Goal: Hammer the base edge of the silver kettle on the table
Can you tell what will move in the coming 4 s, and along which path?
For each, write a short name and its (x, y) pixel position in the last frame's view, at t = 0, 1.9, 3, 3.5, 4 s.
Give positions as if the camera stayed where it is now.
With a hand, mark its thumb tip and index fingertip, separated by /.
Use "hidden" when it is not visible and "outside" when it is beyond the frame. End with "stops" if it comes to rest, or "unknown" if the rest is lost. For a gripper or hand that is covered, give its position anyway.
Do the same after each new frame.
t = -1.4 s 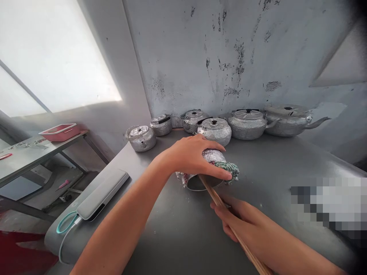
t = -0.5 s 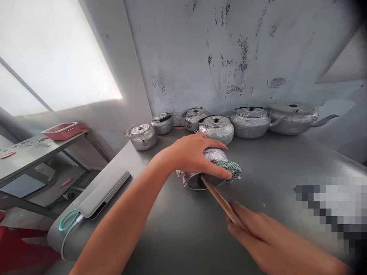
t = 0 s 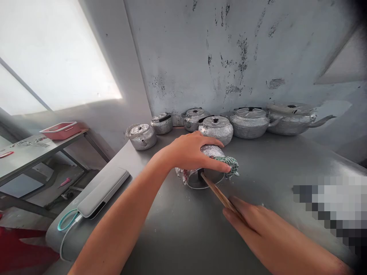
long wooden stick: (236, 214) (243, 220) (243, 220) (243, 220) hidden
left hand: (233, 170)/(226, 148) (236, 168)/(226, 147) (241, 168)/(226, 148) (241, 168)/(226, 148) (237, 166)/(226, 147)
right hand: (228, 212)/(229, 225) (220, 191)/(237, 217) (221, 189)/(240, 217) (222, 190)/(242, 217) unknown

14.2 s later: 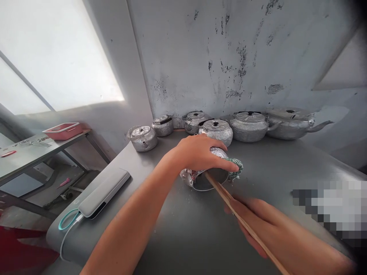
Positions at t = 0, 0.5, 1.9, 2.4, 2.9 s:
long wooden stick: (243, 222) (241, 222) hidden hidden (235, 220)

